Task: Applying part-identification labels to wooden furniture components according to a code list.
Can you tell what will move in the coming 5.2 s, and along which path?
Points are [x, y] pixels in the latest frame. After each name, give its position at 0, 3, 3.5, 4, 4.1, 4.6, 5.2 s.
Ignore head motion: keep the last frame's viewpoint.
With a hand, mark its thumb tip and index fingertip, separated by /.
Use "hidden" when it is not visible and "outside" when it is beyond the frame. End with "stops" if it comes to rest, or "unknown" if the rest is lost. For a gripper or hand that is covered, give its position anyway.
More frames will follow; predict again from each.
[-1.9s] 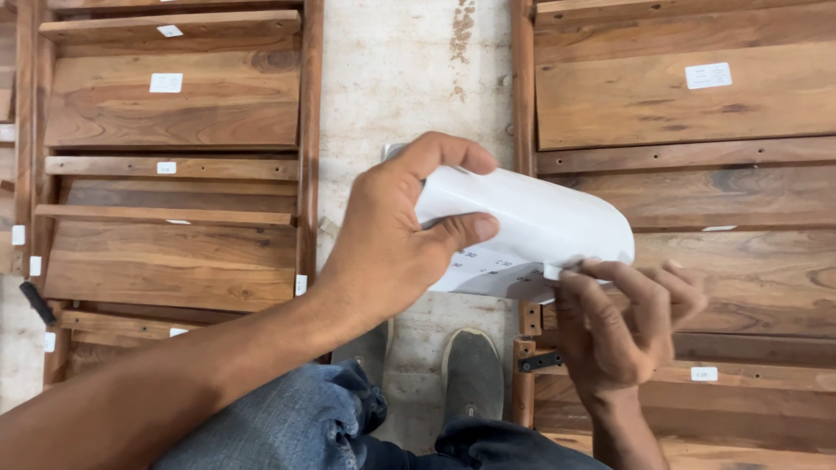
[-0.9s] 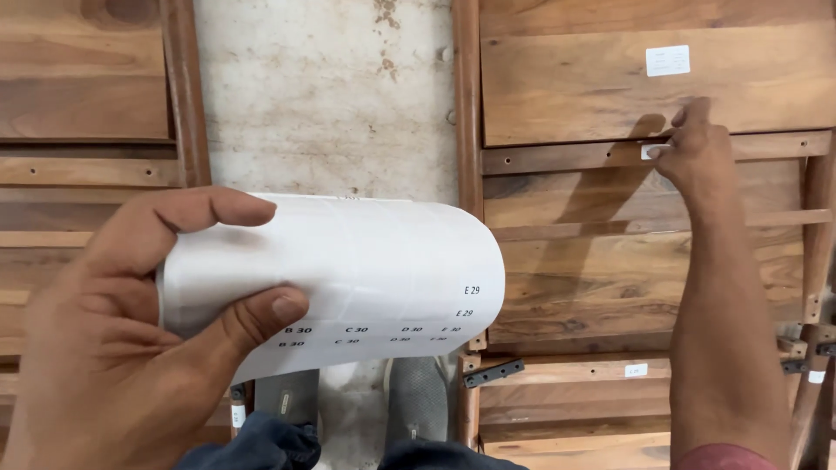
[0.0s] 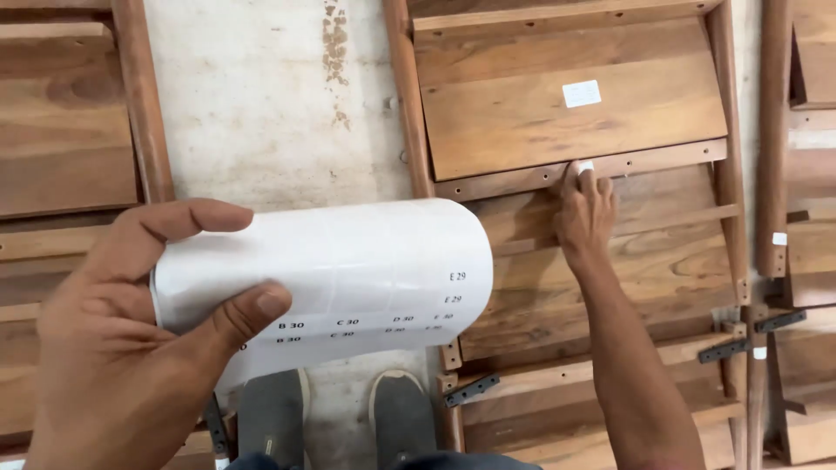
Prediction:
white label sheets with printed codes: [333, 281] hidden hidden [231, 293] [255, 373] outside outside
small white code sticker: [584, 166] [651, 179] [638, 197] [610, 241] stops
right hand: [568, 189]/[575, 163] [587, 213]/[602, 204] [585, 218]/[592, 218] [486, 289]/[497, 257] [470, 315]/[475, 281] outside/[636, 428] outside

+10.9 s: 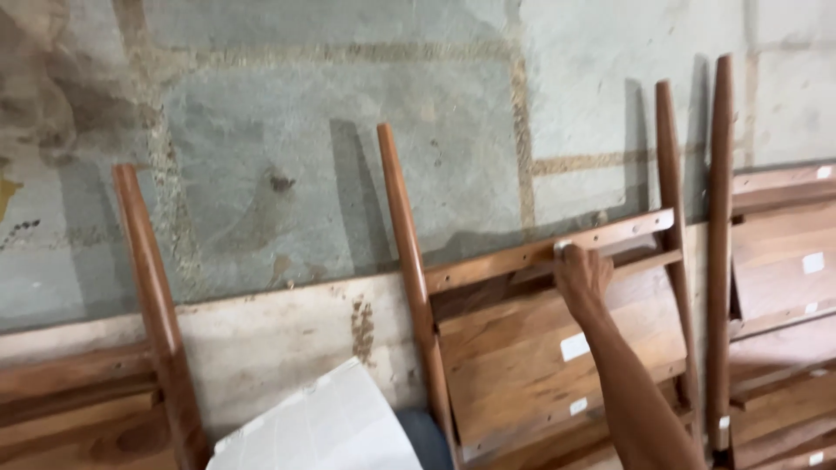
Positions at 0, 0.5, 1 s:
right hand: [568, 243]/[573, 252] [503, 349]/[513, 352] unknown

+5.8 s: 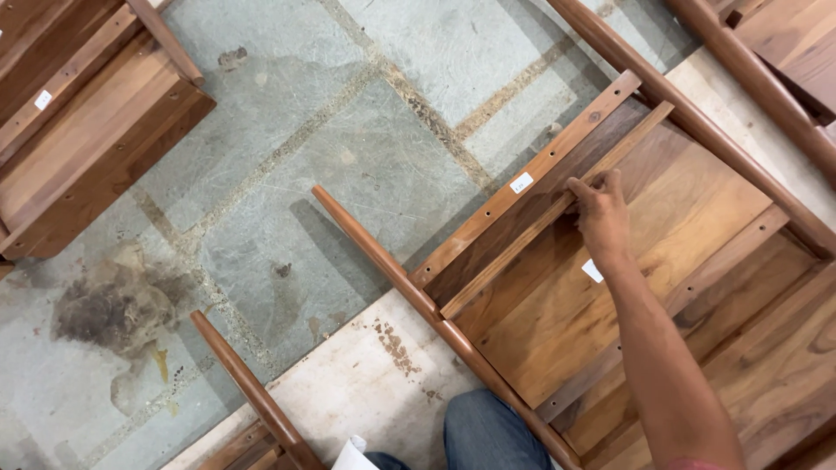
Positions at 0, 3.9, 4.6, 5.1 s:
right hand: [584, 204]/[567, 181] [580, 183]/[558, 143] [466, 315]/[492, 257] outside/[532, 430]

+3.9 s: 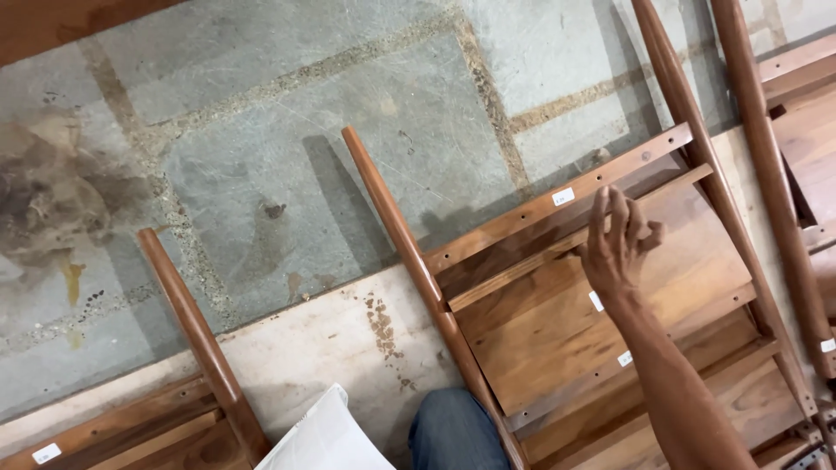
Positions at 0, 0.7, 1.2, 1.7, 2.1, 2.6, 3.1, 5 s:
right hand: [612, 232]/[614, 189] [472, 337]/[519, 285] outside outside outside outside outside unknown

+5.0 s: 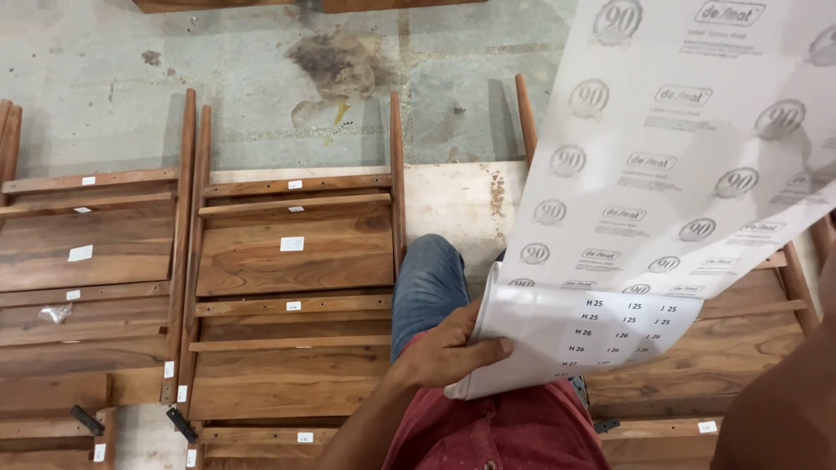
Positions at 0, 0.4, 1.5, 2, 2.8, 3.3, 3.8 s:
white label sheets with printed codes: [614, 287] [621, 296] [569, 274] [576, 310] [609, 320] [639, 318] [630, 303]
left hand: [508, 347]/[523, 304] [510, 340]/[529, 299] [486, 243]/[471, 223] [538, 340]/[546, 308] [583, 310]/[575, 285] [609, 312]/[603, 284] [601, 302]/[594, 278]

